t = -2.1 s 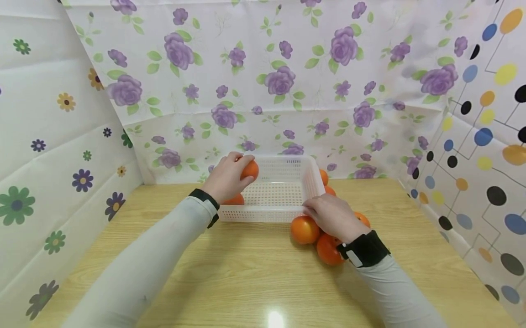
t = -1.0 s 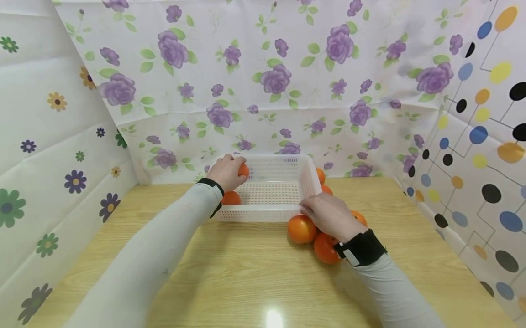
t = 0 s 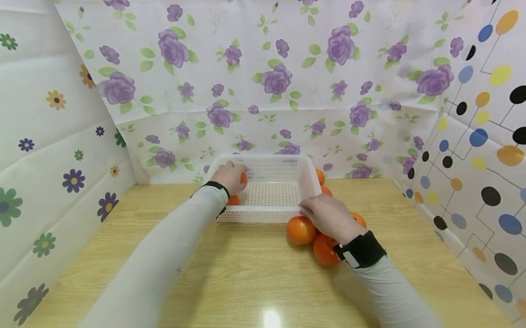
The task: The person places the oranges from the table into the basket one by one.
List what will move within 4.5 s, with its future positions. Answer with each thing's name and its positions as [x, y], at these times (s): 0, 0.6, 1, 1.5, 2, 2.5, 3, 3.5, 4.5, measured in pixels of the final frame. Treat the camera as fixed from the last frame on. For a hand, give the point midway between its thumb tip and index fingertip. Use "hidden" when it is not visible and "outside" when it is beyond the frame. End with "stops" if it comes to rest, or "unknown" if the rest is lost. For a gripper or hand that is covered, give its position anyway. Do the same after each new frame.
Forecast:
orange: [236, 179] [235, 183] [232, 186] [232, 188] stops
left hand: [243, 177] [243, 181] [240, 184] [240, 185] [241, 185] [240, 182] [240, 180] [246, 191] [228, 212]

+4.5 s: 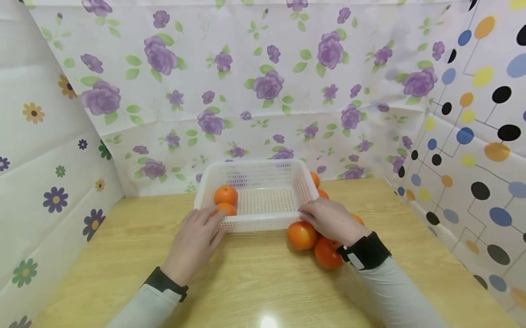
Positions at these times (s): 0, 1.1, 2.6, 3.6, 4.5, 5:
orange: [302, 235] [302, 235] [302, 235] [297, 236] [291, 239] [286, 239]
left hand: [225, 221] [209, 221] [200, 223] stops
right hand: [296, 216] [294, 212] [288, 230] [286, 235] [279, 241] [275, 241]

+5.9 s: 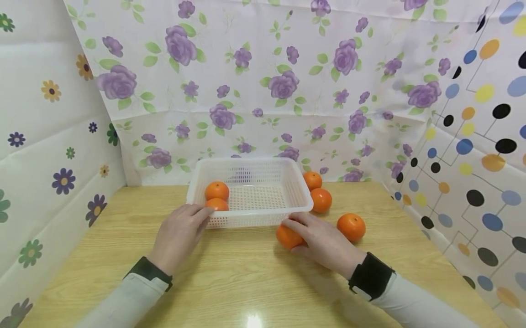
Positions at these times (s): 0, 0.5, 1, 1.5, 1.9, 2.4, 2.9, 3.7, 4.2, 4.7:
orange: [291, 235] [287, 234] [277, 217] [265, 204] [260, 198] [254, 193] [247, 192] [242, 196] [244, 201] [245, 205]
right hand: [283, 236] [279, 235] [270, 219] [259, 204] [253, 198] [246, 193] [241, 190] [234, 194] [237, 198] [238, 200]

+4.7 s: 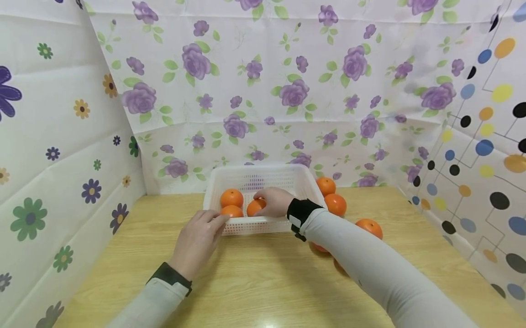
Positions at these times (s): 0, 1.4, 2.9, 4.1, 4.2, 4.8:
right hand: [252, 206] [250, 210] [250, 210] [251, 203] [252, 201] [259, 196]

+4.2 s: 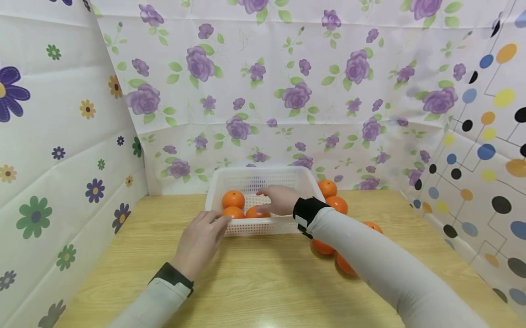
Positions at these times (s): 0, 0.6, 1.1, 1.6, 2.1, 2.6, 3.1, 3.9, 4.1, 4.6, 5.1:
right hand: [254, 202] [262, 197] [273, 204] [284, 210] [300, 220] [319, 231] [330, 245] [335, 255] [335, 255] [337, 256] [338, 257]

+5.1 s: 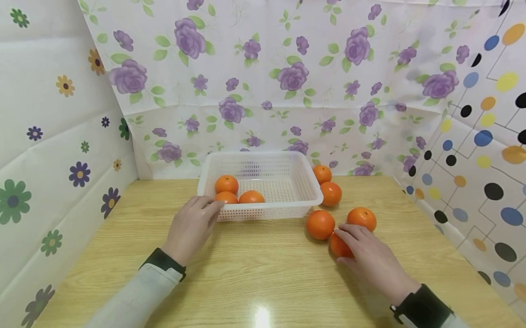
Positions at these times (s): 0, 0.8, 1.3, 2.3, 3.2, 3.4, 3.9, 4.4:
orange: [345, 245] [347, 247] [347, 248] [337, 239] [324, 218] [320, 211] [310, 204] [299, 195]
right hand: [331, 244] [334, 248] [334, 249] [325, 241] [313, 220] [309, 216] [301, 207] [290, 199]

